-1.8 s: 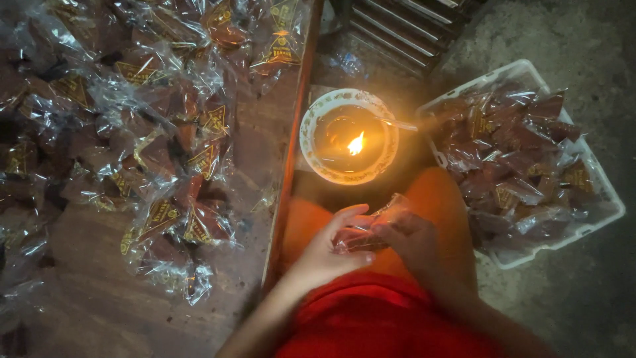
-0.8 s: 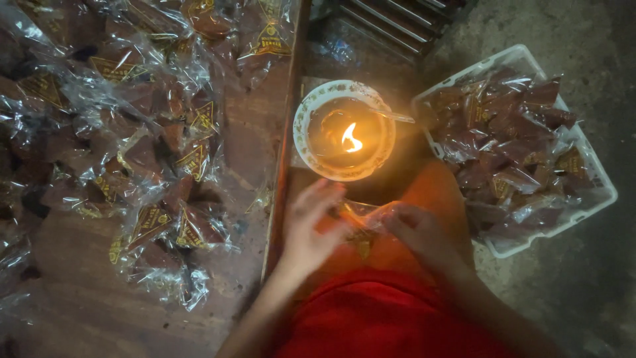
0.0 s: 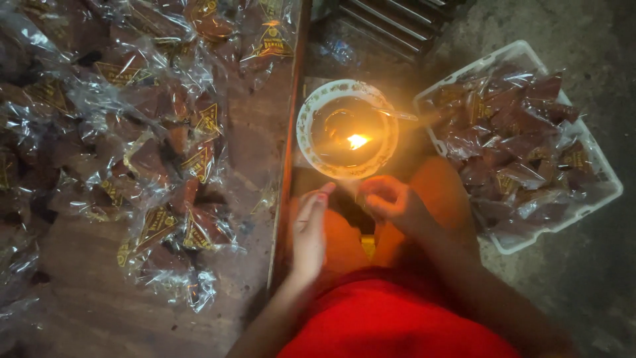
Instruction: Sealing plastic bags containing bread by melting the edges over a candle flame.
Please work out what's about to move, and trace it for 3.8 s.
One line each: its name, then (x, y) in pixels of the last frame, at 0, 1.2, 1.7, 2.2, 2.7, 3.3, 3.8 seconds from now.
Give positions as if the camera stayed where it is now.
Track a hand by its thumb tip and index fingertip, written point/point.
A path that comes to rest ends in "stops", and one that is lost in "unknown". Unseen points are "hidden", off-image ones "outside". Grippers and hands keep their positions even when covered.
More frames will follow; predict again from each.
bread in clear bag with gold label: (350, 207) (363, 225) (489, 187) hidden hidden hidden hidden
bread in clear bag with gold label: (200, 162) (200, 162) (200, 162) (205, 157) (352, 227) (393, 221) (368, 223)
left hand: (326, 197)/(335, 188) (355, 209)/(365, 198) (281, 200)/(289, 180) (191, 165)/(190, 164) (344, 216)/(327, 174) (365, 225)/(355, 187) (334, 206)/(330, 180)
right hand: (368, 201)/(363, 185) (386, 210)/(397, 204) (463, 192)/(479, 171) (475, 184)/(471, 181) (355, 239)/(370, 239) (434, 178)/(451, 178) (397, 223)/(406, 228)

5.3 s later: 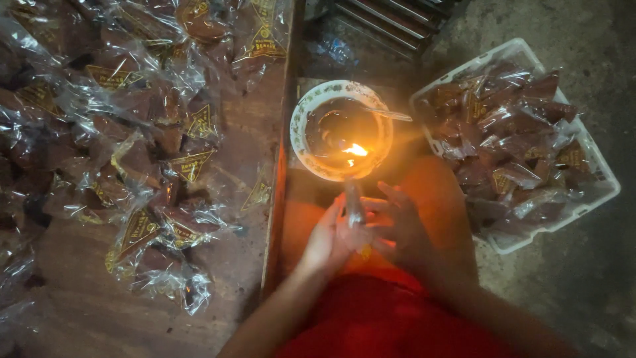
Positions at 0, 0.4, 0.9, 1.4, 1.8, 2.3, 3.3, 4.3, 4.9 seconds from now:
bread in clear bag with gold label: (355, 214) (374, 223) (532, 185) hidden hidden hidden hidden hidden hidden
bread in clear bag with gold label: (193, 225) (193, 225) (194, 220) (305, 221) (367, 237) (358, 226) (357, 217) (343, 191) (361, 220)
left hand: (340, 201)/(358, 192) (366, 218)/(375, 204) (225, 242)/(231, 205) (296, 217)/(298, 219) (344, 227)/(349, 216) (345, 223)/(345, 227) (366, 228)/(362, 217) (354, 208)/(344, 194) (364, 238)/(366, 199)
right hand: (366, 232)/(366, 231) (382, 223)/(400, 198) (510, 179)/(532, 164) (366, 251)/(371, 202) (392, 216)/(393, 226) (376, 226)/(379, 213) (382, 200)/(388, 190) (351, 174)/(350, 177) (361, 229)/(369, 209)

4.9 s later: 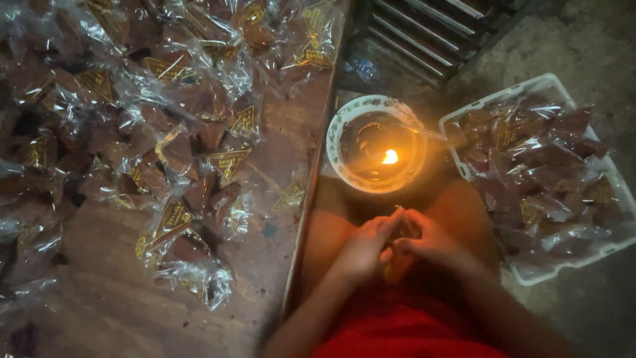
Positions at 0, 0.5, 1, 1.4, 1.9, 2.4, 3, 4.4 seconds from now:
bread in clear bag with gold label: (399, 231) (556, 208) hidden hidden hidden hidden hidden hidden
bread in clear bag with gold label: (231, 213) (217, 206) (357, 253) (375, 256) (351, 242) (375, 214) (379, 236) (381, 199)
left hand: (391, 252)/(396, 213) (213, 211)/(208, 211) (348, 217)/(357, 216) (380, 231)/(385, 228) (404, 260)/(409, 259) (358, 208)/(359, 198) (380, 205)/(374, 228) (395, 216)/(379, 212)
right hand: (388, 244)/(395, 224) (535, 201)/(548, 188) (402, 223)/(401, 210) (390, 280)/(381, 258) (366, 269)/(376, 260) (407, 226)/(409, 221) (393, 230)/(398, 225) (382, 189)/(378, 191)

